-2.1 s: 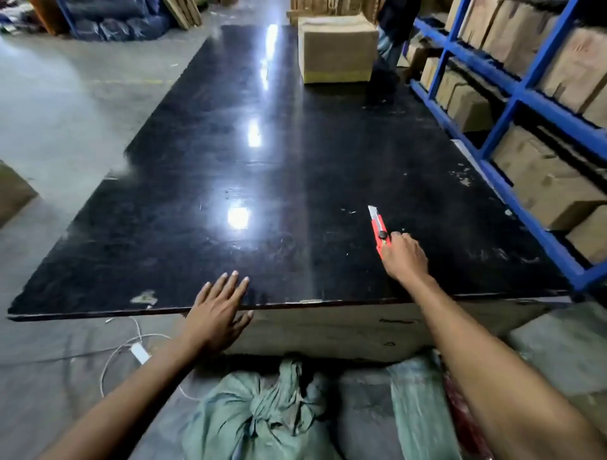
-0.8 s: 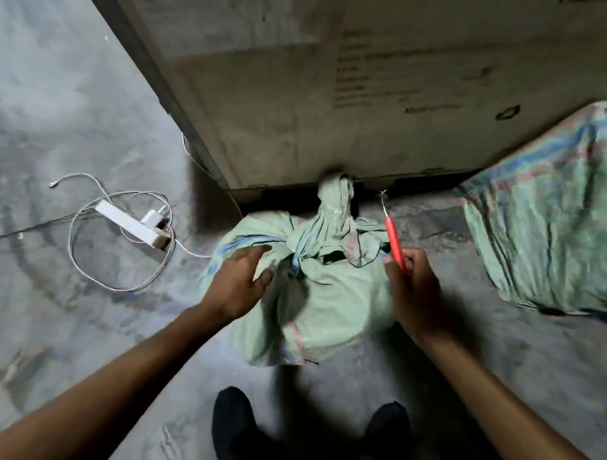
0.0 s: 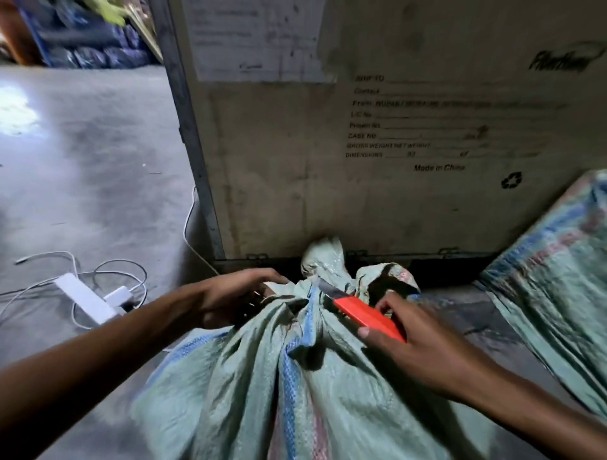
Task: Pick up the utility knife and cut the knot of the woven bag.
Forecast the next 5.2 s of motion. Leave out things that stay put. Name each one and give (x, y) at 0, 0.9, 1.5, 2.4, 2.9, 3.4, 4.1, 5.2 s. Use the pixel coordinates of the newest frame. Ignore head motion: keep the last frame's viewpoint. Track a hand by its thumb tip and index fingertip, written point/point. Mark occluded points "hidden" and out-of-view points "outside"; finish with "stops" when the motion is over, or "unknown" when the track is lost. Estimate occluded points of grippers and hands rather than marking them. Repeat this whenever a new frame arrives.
red utility knife: (365, 315) (362, 332) (361, 306) (402, 217) (393, 212) (381, 206) (346, 222) (340, 248)
green woven bag: (303, 375) (309, 391) (309, 390) (323, 341) (326, 317) (312, 317) (300, 325) (293, 322)
left hand: (292, 301)/(288, 316) (296, 311)/(280, 311) (302, 320)/(292, 320) (306, 224)/(297, 251) (356, 200)/(360, 162) (294, 166)/(288, 194) (283, 166)/(265, 199) (276, 177)/(259, 215)
right hand: (359, 328)/(372, 321) (353, 347)/(365, 327) (358, 311)/(370, 295) (360, 252)/(377, 233) (380, 225)/(384, 236) (363, 217)/(359, 217) (337, 242)/(334, 211) (337, 268)/(333, 238)

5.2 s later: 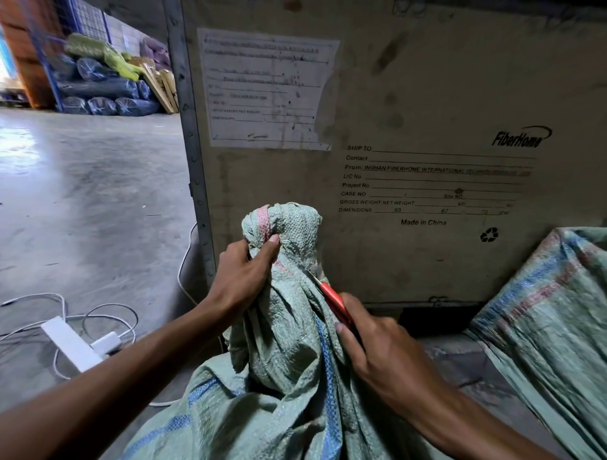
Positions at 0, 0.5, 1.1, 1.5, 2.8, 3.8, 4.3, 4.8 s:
red utility knife: (335, 302) (368, 247) (370, 243) (376, 237) (376, 206) (344, 261) (339, 282) (384, 259)
green woven bag: (289, 375) (307, 371) (303, 368) (306, 369) (309, 347) (301, 361) (304, 371) (304, 363)
left hand: (277, 233)/(260, 268) (313, 255)/(308, 264) (298, 279)/(300, 273) (320, 265)/(306, 236) (292, 229)/(291, 217) (277, 224)/(274, 214) (268, 236)/(277, 220) (254, 231)/(260, 214)
right hand: (332, 321)/(328, 292) (333, 264)/(347, 249) (340, 266)/(350, 252) (346, 251)/(357, 243) (338, 225)/(352, 210) (334, 269)/(347, 284) (333, 294)/(350, 299) (368, 269)/(379, 288)

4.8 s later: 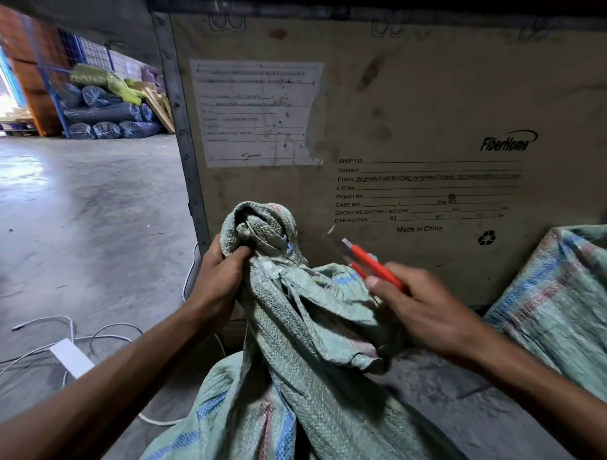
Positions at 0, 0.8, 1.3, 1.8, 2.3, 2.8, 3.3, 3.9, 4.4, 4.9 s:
red utility knife: (374, 268) (382, 244) (339, 264) (357, 257) (329, 295) (325, 311) (357, 267) (349, 263) (350, 256) outside
green woven bag: (303, 375) (323, 377) (313, 378) (294, 381) (286, 384) (286, 388) (284, 390) (284, 390) (279, 368) (284, 270)
left hand: (250, 246)/(256, 230) (302, 302)/(306, 263) (299, 247)/(282, 247) (254, 255)/(240, 251) (252, 257)/(251, 249) (250, 252)/(243, 242) (267, 256)/(274, 241) (281, 296)/(289, 249) (295, 285)/(284, 245) (272, 257)/(264, 217)
right hand: (359, 279)/(371, 297) (358, 270)/(365, 261) (310, 280)/(318, 272) (334, 262)/(331, 267) (319, 309)/(330, 319) (319, 327)/(334, 329) (321, 299)/(336, 280) (328, 291)/(328, 286) (323, 278)/(333, 276) outside

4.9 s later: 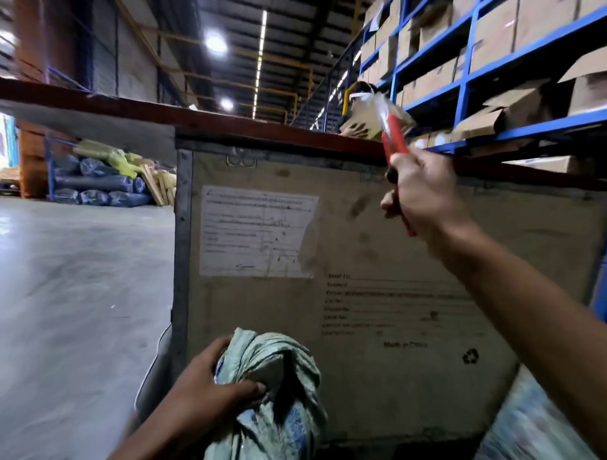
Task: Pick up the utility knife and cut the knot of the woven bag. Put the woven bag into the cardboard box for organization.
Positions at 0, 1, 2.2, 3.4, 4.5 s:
red utility knife: (396, 156) outside hidden hidden outside
green woven bag: (270, 413) outside outside outside outside
left hand: (258, 394)/(253, 343) outside outside/(301, 441) (259, 356)/(262, 385) (394, 275)/(393, 265)
right hand: (395, 148)/(382, 163) outside (479, 356)/(463, 363) (399, 356)/(413, 352) (437, 265)/(421, 255)

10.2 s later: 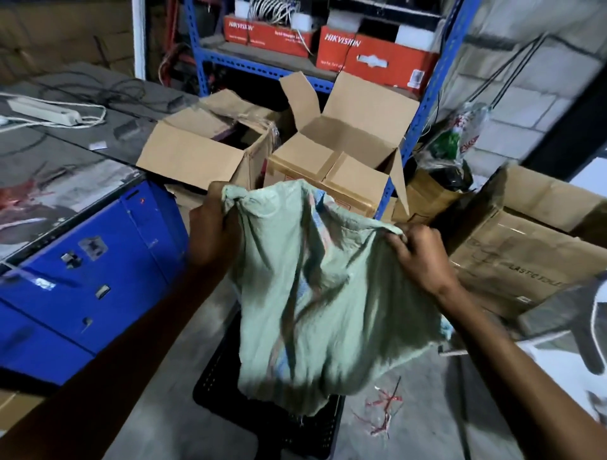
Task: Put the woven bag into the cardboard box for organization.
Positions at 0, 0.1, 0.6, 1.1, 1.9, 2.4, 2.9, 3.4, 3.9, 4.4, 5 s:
green woven bag: (318, 299) (320, 303) (316, 275) (321, 270) (319, 244) (291, 211) (273, 126) (298, 129) (264, 180) (343, 203) (271, 170)
left hand: (235, 203)/(239, 193) (256, 207)/(265, 202) (255, 160)/(264, 150) (263, 109)/(272, 99) (322, 55)/outside (349, 24)/outside (288, 98)/(279, 82) (271, 18)/(274, 65) (201, 94)/(257, 103) (349, 202)/(341, 125) (234, 21)/(281, 28)
right hand: (386, 234)/(396, 249) (372, 226)/(375, 245) (373, 175)/(372, 192) (377, 132)/(386, 159) (370, 37)/(367, 77) (307, 139)/(311, 99) (319, 74)/(354, 12) (335, 132)/(325, 98) (311, 178)/(322, 132) (293, 62)/outside (277, 160)/(275, 87)

